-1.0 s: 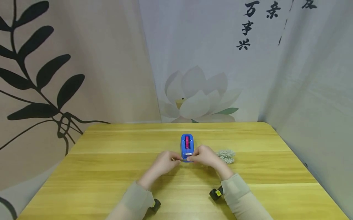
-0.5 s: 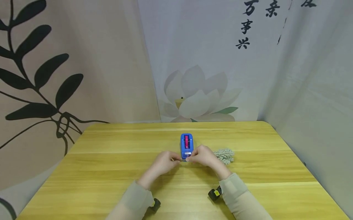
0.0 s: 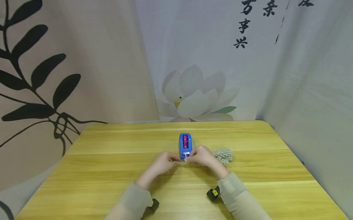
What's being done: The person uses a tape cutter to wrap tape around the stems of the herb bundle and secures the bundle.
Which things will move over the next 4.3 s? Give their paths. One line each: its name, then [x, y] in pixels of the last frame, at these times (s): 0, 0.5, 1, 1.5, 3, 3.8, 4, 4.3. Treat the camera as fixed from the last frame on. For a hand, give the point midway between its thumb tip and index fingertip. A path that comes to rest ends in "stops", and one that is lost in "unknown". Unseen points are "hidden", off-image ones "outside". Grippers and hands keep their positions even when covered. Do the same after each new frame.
left hand: [176, 162] [174, 148] [178, 139] [180, 141] [179, 142] [176, 155] stops

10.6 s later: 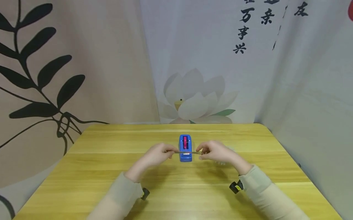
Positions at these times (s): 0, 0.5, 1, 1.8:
pale green herb bundle: [217, 155] [213, 161] [212, 167] [211, 169]
left hand: [173, 152] [169, 160] [164, 165] [161, 171]
right hand: [194, 155] [198, 161] [198, 167] [197, 169]

